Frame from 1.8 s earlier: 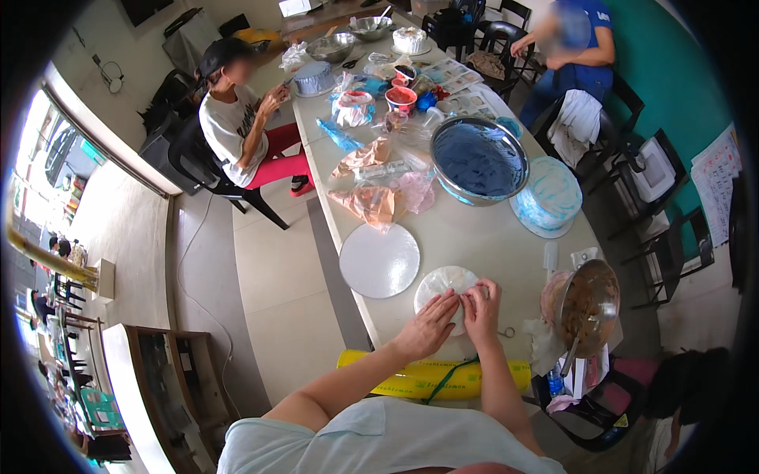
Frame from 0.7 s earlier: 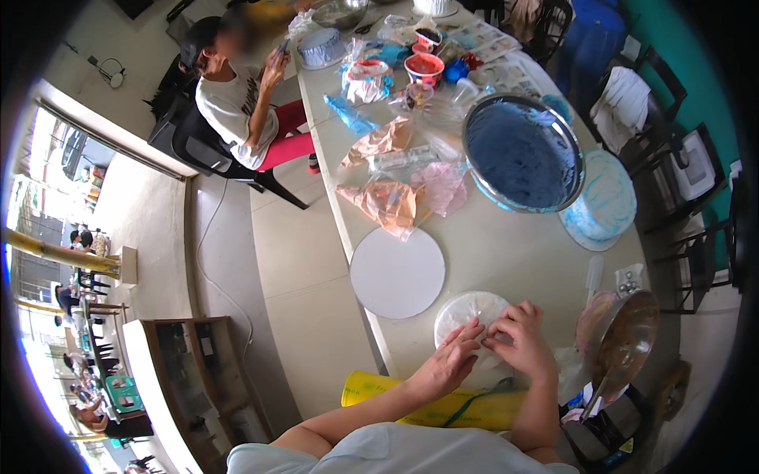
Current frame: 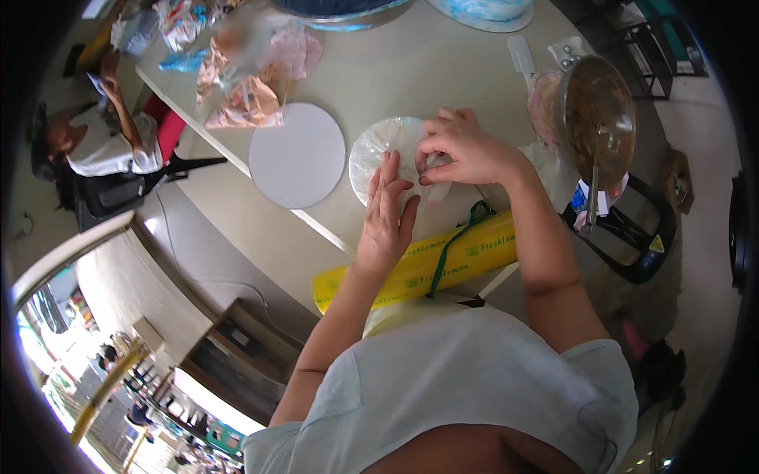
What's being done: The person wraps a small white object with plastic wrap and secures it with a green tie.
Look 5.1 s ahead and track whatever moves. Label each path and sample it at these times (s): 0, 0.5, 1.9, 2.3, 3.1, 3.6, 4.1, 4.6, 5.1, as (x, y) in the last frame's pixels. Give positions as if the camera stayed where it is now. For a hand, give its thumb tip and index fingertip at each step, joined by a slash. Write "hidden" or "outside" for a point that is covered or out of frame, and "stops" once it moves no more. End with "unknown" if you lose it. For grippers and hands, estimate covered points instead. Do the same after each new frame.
left hand: (413, 197)/(408, 183) (411, 193)/(399, 159) (428, 206)/(426, 185) (428, 210)/(428, 188) (415, 196)/(410, 180) (403, 193)/(394, 169) (391, 169)/(385, 155) (398, 164)/(393, 154) (406, 167)/(401, 156)
right hand: (424, 178)/(435, 167) (417, 172)/(428, 158) (435, 178)/(442, 167) (444, 166)/(442, 161) (426, 178)/(435, 168) (406, 163)/(410, 163) (400, 181)/(396, 161) (431, 170)/(429, 157) (434, 171)/(431, 167)

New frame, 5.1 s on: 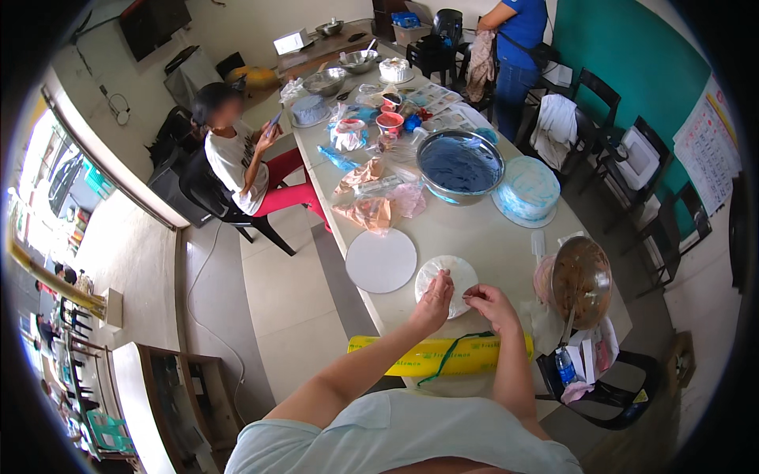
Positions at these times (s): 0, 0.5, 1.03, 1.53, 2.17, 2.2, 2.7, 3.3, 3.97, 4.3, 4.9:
left hand: (450, 290)/(450, 282) (458, 297)/(456, 283) (454, 294)/(451, 290) (449, 291)/(447, 274) (451, 283)/(448, 276) (451, 283)/(448, 276) (440, 290)/(441, 264) (438, 304)/(449, 269) (447, 284)/(447, 275) (449, 279)/(447, 271) (450, 277)/(445, 271)
right hand: (466, 300)/(465, 298) (469, 297)/(467, 289) (461, 297)/(459, 288) (460, 295)/(456, 294) (461, 296)/(458, 295) (458, 299)/(456, 297) (451, 297)/(460, 292) (468, 284)/(471, 281) (467, 284)/(473, 269) (466, 285)/(474, 269) (429, 320)/(426, 302)

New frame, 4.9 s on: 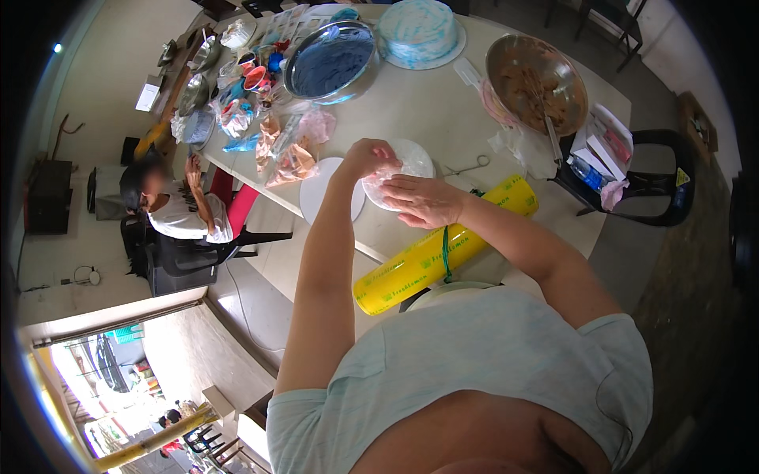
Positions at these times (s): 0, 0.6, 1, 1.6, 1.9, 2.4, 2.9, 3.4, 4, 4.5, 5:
small metal scissors: (471, 167) (471, 167) (471, 167) (471, 167) (471, 167) (471, 167) (471, 167) (471, 167) (471, 167) (471, 167) (466, 145)
left hand: (399, 166)/(392, 163) (403, 192)/(398, 177) (406, 195)/(407, 167) (402, 197)/(408, 163) (401, 193)/(409, 163) (409, 161)/(409, 136) (405, 146)/(408, 141) (401, 119)/(398, 106) (412, 159)/(408, 139) (415, 143)/(401, 111) (408, 146)/(408, 141)
right hand: (406, 220)/(390, 206) (406, 183)/(378, 162) (429, 150)/(419, 123) (417, 143)/(420, 138) (449, 154)/(452, 145) (460, 161)/(461, 158) (445, 142)/(446, 129) (422, 142)/(426, 140) (413, 117)/(417, 122) (421, 119)/(424, 126) (466, 157)/(465, 145)

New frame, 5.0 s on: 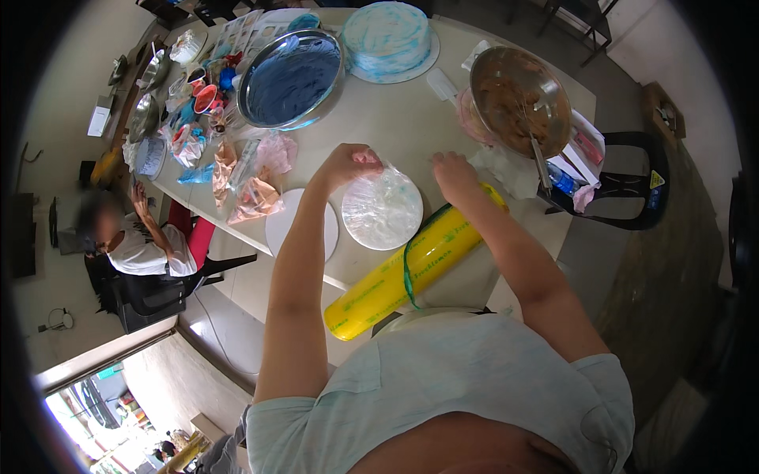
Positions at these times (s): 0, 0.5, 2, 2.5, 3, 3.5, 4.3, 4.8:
small metal scissors: (450, 165) (440, 146) (417, 149) (416, 151) (422, 157) (421, 163) (424, 161) (405, 156)
left hand: (382, 172)/(380, 165) (396, 164)/(393, 161) (401, 161)/(400, 158) (395, 151)/(390, 151) (372, 153)/(368, 144) (391, 170)/(387, 162) (378, 176)/(385, 166) (407, 197)/(386, 149)
right hand: (442, 178)/(440, 164) (433, 152)/(430, 148) (418, 166)/(408, 162) (402, 172)/(408, 152) (407, 163)/(412, 157) (401, 173)/(405, 159) (419, 166)/(416, 165) (400, 160)/(393, 159)

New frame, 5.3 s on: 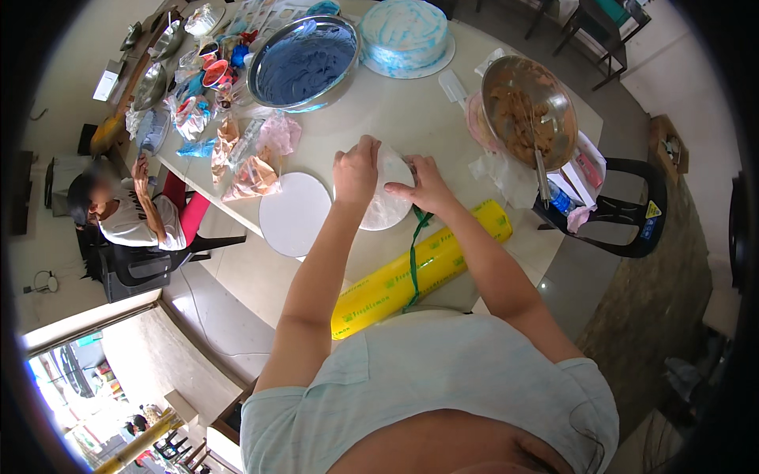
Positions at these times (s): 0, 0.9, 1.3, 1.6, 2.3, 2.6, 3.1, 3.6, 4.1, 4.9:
white round cake dummy in plastic wrap: (377, 190) (376, 187) (375, 186) (374, 187) (377, 204) (377, 205) (378, 208) (387, 197) (385, 195) (364, 213)
small metal scissors: (413, 172) (413, 172) (414, 173) (413, 173) (416, 177) (417, 180) (418, 177) (422, 167) (413, 181) (375, 210)
left hand: (378, 146)/(372, 148) (379, 180)/(368, 180) (358, 183)/(348, 171) (410, 221)/(395, 180) (384, 148)/(369, 150) (362, 137)/(355, 153) (348, 160)/(338, 177) (349, 173)/(344, 182) (317, 184)/(322, 191) (352, 236)/(349, 233)
right hand: (388, 190)/(405, 161) (385, 185)/(403, 162) (386, 184)/(402, 164) (390, 184)/(404, 163) (390, 199)/(412, 170) (391, 205)/(409, 175) (391, 202)/(406, 178) (402, 201)/(417, 168) (395, 221)/(413, 172) (379, 240)/(381, 188)

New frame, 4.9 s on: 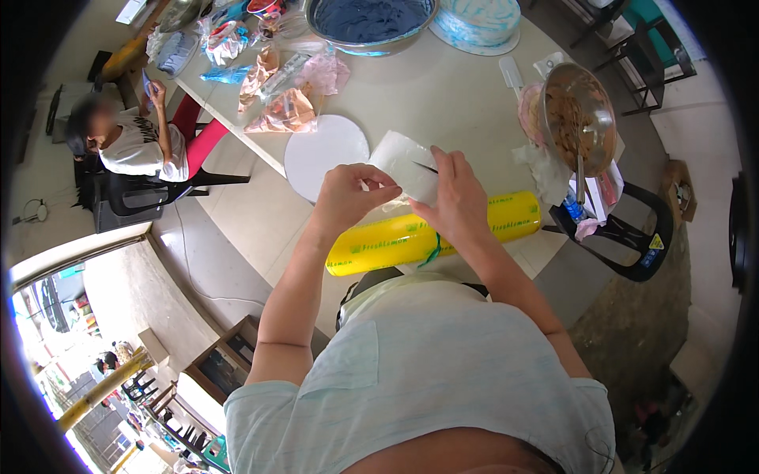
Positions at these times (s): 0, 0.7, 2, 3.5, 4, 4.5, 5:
white round cake dummy in plastic wrap: (406, 171) (404, 174) (414, 160) (410, 153) stops
small metal scissors: (432, 169) (432, 177) (444, 170) (517, 162) stops
left hand: (394, 192)/(390, 188) (400, 190)/(395, 194) (395, 191)/(389, 183) (438, 143)/(430, 140) (436, 149)/(430, 141) (432, 137)/(430, 141) (434, 137)/(431, 138)
right hand: (418, 201)/(435, 150) (418, 205)/(436, 154) (417, 195)/(447, 147) (454, 162)/(452, 151) (456, 164)/(454, 157) (455, 161)/(451, 153) (456, 165)/(454, 158)

